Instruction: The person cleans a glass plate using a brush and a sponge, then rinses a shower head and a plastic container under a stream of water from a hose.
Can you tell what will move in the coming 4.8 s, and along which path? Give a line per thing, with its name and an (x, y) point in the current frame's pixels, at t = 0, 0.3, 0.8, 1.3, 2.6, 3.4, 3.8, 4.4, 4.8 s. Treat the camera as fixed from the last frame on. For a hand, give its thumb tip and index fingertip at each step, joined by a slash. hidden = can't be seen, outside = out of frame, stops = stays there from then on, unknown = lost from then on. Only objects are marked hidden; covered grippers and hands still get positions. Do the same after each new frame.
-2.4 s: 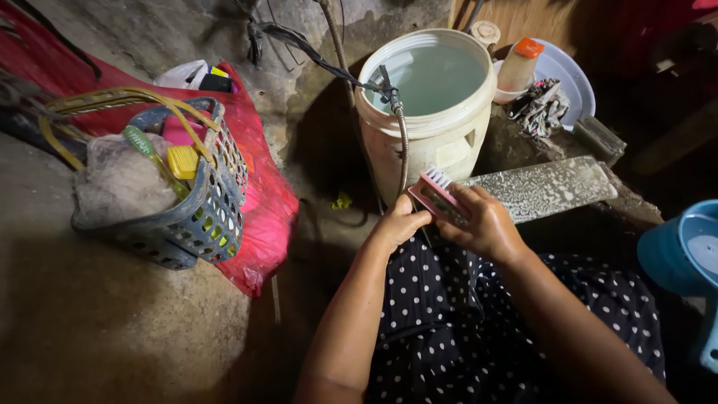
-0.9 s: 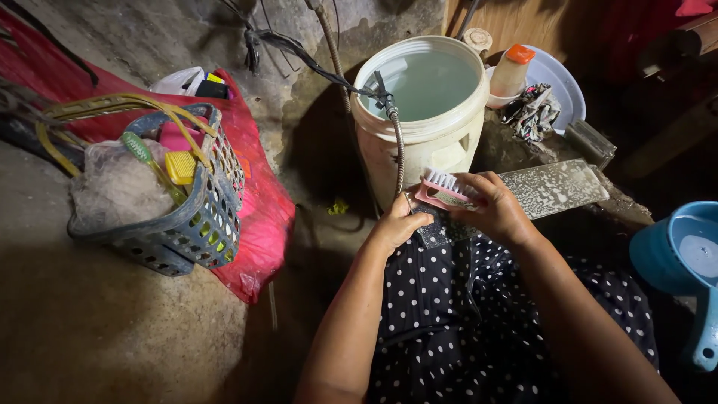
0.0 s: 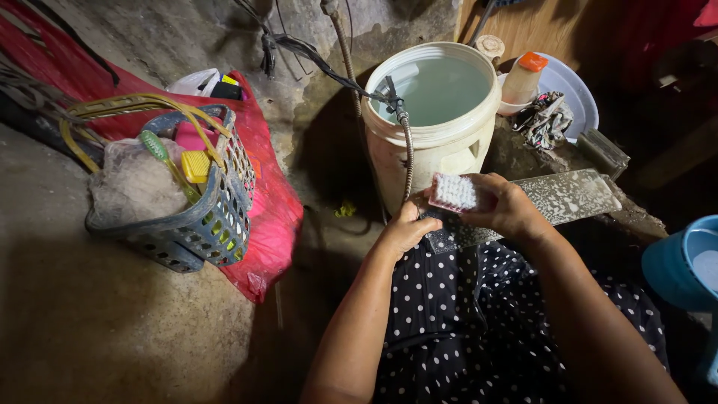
pink scrub brush with white bristles: (458, 194) (458, 194) (443, 185) (443, 184) (480, 183) stops
left hand: (440, 222)/(435, 192) (441, 222)/(439, 197) (437, 223)/(441, 208) (437, 221)/(437, 202) (415, 198)/(417, 202) stops
right hand: (461, 221)/(462, 180) (469, 222)/(463, 181) (460, 200)/(449, 167) (461, 199)/(450, 165) (475, 203)/(485, 184) stops

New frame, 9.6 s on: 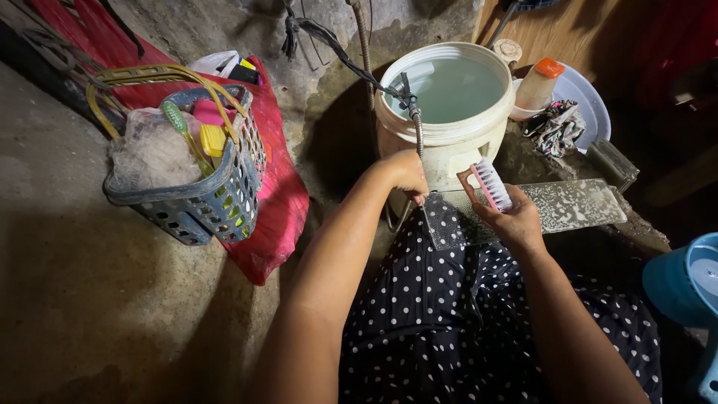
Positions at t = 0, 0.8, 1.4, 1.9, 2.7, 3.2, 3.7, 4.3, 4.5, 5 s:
pink scrub brush with white bristles: (486, 186) (487, 188) (491, 188) (509, 196) (467, 206) (519, 194) (532, 185) (491, 201) (556, 197) (543, 208)
long rectangular glass plate: (535, 206) (536, 210) (542, 212) (520, 222) (525, 210) (512, 214) (509, 212) (518, 206) (506, 209) (509, 212)
left hand: (421, 193)/(422, 194) (436, 201)/(425, 197) (433, 210)/(432, 210) (433, 216)/(429, 209) (429, 209)/(428, 205) (429, 206)/(428, 200) (425, 202)/(425, 199) (428, 202)/(428, 197) (426, 199)/(426, 197) (419, 193)/(428, 195)
right hand: (476, 206)/(488, 189) (477, 206)/(487, 191) (483, 203)/(497, 192) (528, 188)/(511, 189) (468, 228)/(478, 207) (518, 201)/(520, 197) (517, 204)/(526, 204) (491, 223)/(503, 204) (541, 208)/(550, 212) (530, 214)/(530, 218)

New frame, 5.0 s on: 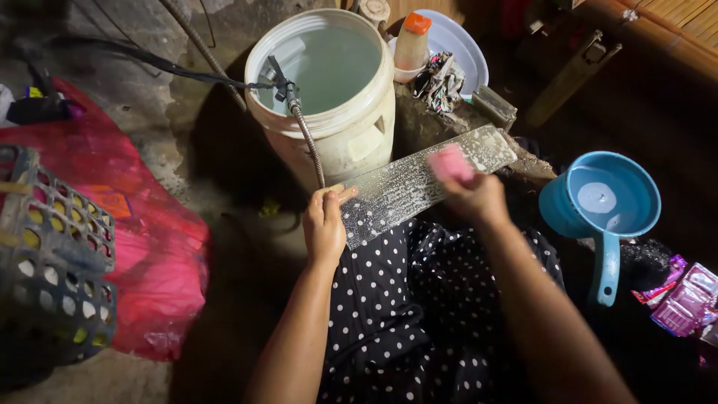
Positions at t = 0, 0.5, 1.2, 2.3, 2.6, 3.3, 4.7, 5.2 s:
pink scrub brush with white bristles: (451, 165) (420, 184) (438, 149) (424, 152) (464, 129) (481, 131) (449, 151) (503, 150)
long rectangular glass plate: (422, 183) (423, 185) (417, 185) (418, 178) (416, 174) (405, 171) (410, 152) (406, 153)
left hand: (330, 192)/(341, 189) (330, 193)/(342, 189) (359, 205)/(352, 191) (354, 199)/(349, 190) (347, 196)/(346, 184) (342, 192)/(342, 181) (344, 172)/(328, 146) (332, 173)/(324, 152)
right hand: (442, 175)/(444, 177) (417, 201)/(428, 199) (429, 159)/(444, 149) (429, 162)/(432, 159) (466, 128)/(460, 123) (473, 143)/(487, 150) (447, 164)/(451, 158) (513, 146)/(499, 151)

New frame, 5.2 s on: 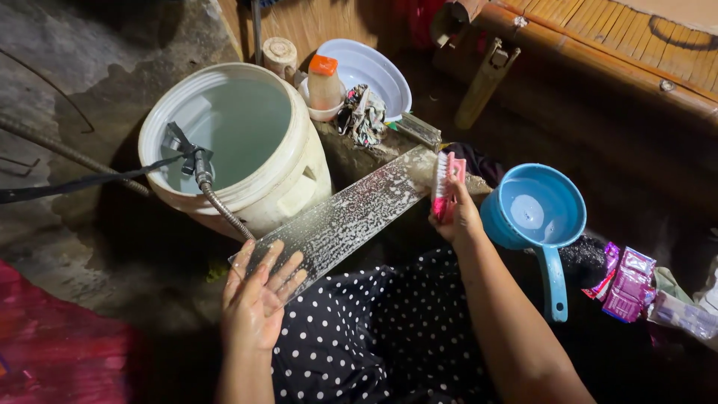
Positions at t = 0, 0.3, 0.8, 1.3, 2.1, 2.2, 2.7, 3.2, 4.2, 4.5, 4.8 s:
pink scrub brush with white bristles: (447, 185) (451, 199) (435, 185) (450, 168) (449, 174) (433, 183) (447, 193) (441, 192) (288, 251) (363, 199) (396, 189)
long rectangular glass plate: (342, 222) (341, 232) (340, 234) (343, 233) (340, 239) (339, 241) (336, 242) (335, 245) (357, 233) (348, 246) (344, 252)
left hand: (262, 268)/(251, 241) (253, 271)/(246, 246) (246, 272)/(241, 246) (254, 275)/(248, 250) (252, 278)/(246, 251) (251, 280)/(244, 251) (247, 277)/(242, 251) (244, 277)/(240, 252) (254, 279)/(251, 254) (254, 282)/(252, 259) (251, 284)/(249, 261)
right hand: (455, 181)/(444, 186) (449, 192)/(448, 194) (432, 195)/(447, 199) (432, 171)/(446, 183) (435, 179)/(448, 186) (430, 189)/(448, 193) (430, 198)/(446, 204) (430, 206)/(448, 212) (295, 285)/(313, 256) (363, 217)/(367, 207) (399, 202)/(401, 203)

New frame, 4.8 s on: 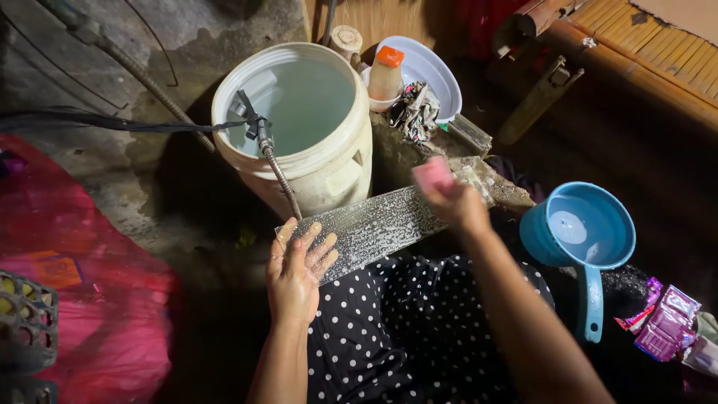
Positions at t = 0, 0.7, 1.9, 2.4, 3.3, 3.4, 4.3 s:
pink scrub brush with white bristles: (434, 177) (424, 185) (429, 160) (460, 162) (429, 163) (416, 167) (490, 203)
long rectangular glass plate: (384, 224) (381, 226) (381, 223) (386, 226) (385, 224) (388, 225) (404, 219)
left hand: (296, 239)/(293, 220) (297, 242)/(294, 221) (301, 243)/(297, 220) (299, 245)/(297, 221) (302, 244)/(298, 220) (304, 244)/(300, 220) (313, 255)/(316, 236)
right hand: (436, 190)/(437, 192) (413, 200)/(423, 196) (407, 190)/(440, 167) (439, 182)/(468, 173) (411, 189)/(439, 177) (393, 197)/(429, 174) (491, 189)/(481, 192)

